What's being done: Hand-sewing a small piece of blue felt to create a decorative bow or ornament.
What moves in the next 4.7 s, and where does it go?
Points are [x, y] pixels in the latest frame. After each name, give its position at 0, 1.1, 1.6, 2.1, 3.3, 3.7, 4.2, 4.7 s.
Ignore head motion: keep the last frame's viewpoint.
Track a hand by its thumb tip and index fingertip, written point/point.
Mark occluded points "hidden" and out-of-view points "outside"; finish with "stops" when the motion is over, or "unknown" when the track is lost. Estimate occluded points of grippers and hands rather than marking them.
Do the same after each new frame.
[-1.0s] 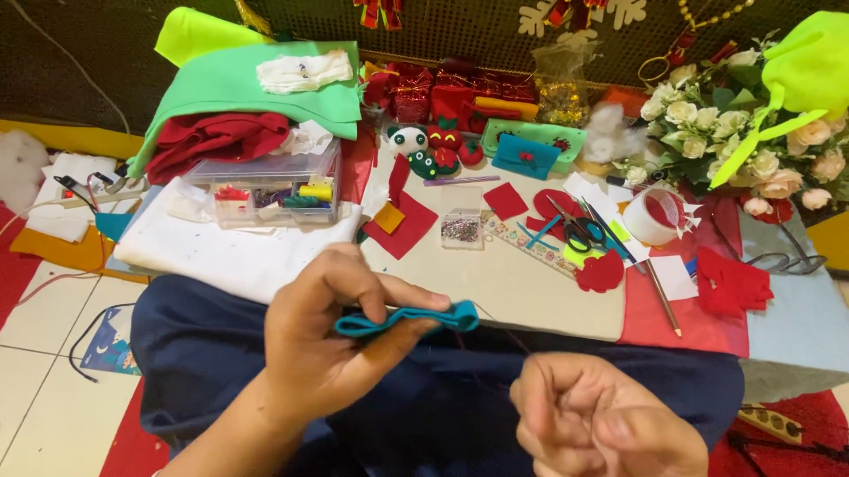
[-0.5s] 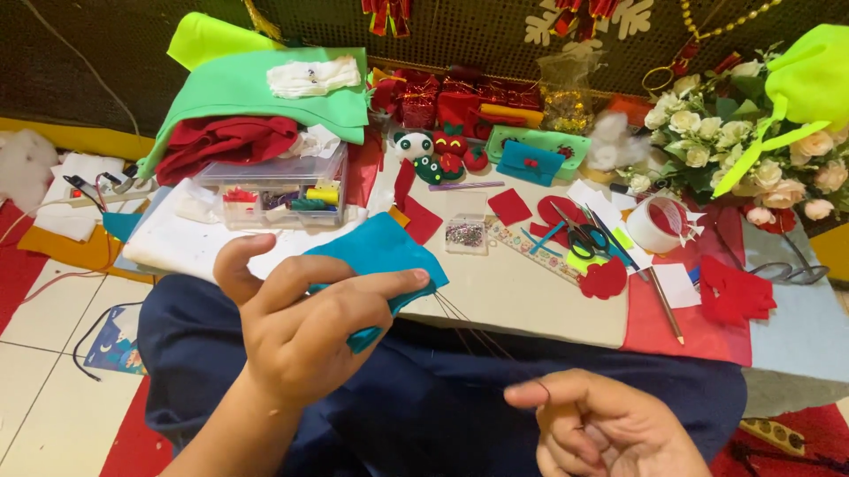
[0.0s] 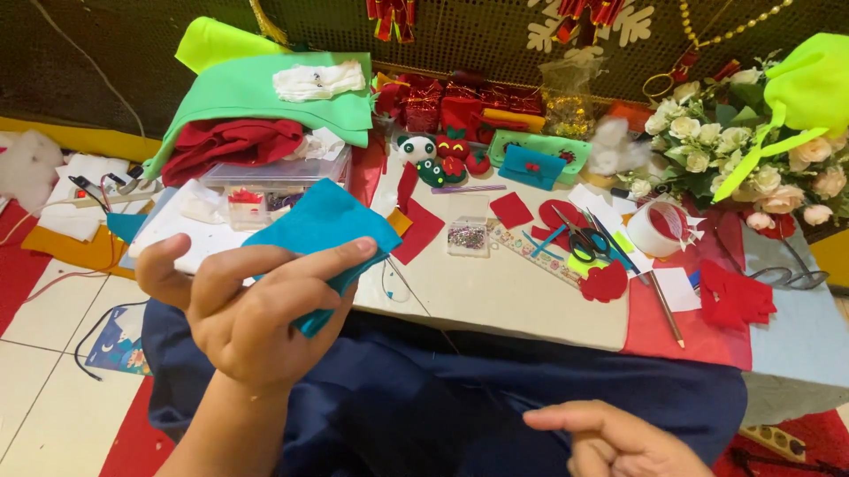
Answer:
folded blue felt piece: [325, 245] [334, 238] [342, 237] [429, 328] [489, 426] [480, 412] stops
needle with dark thread: [444, 338] [498, 327] hidden hidden [536, 443] [540, 443] [558, 423] [540, 443]
left hand: [352, 241]/[335, 287] [357, 240]/[321, 275] [368, 242]/[337, 277] [446, 344]/[428, 283] [500, 449]/[517, 380] [500, 428]/[498, 377] [477, 383]/[509, 343] [498, 438]/[513, 415]
right hand: [619, 451]/[541, 423] outside unknown

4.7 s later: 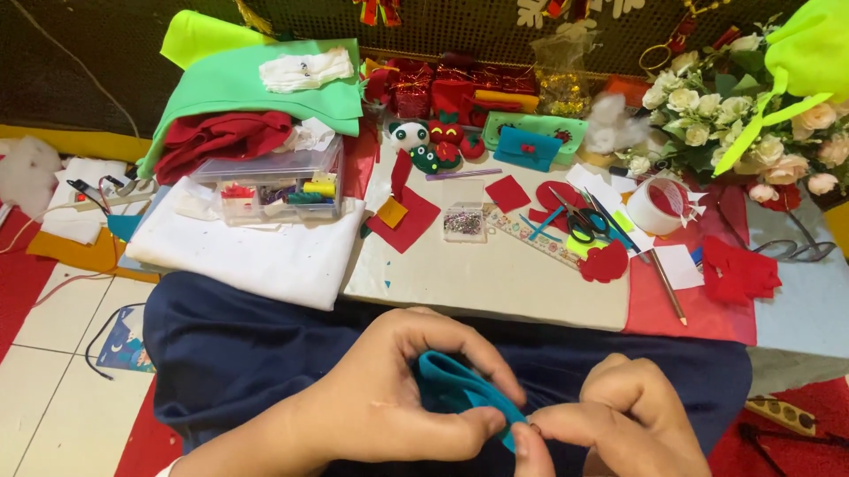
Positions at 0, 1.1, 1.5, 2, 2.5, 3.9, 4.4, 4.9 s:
folded blue felt piece: [471, 396] [462, 423] [464, 417] [475, 404] [473, 399] stops
needle with dark thread: [533, 428] [526, 461] [527, 452] [541, 434] [543, 429] [542, 425] stops
left hand: [485, 426]/[502, 403] [484, 466]/[487, 442] [486, 455]/[486, 432] [491, 428]/[488, 417] [488, 427]/[486, 414] [488, 422]/[483, 411] stops
right hand: [518, 436]/[536, 430] [543, 473]/[530, 437] [537, 453]/[533, 433] [527, 427]/[529, 401] [528, 417]/[532, 394] [530, 403]/[534, 388] stops

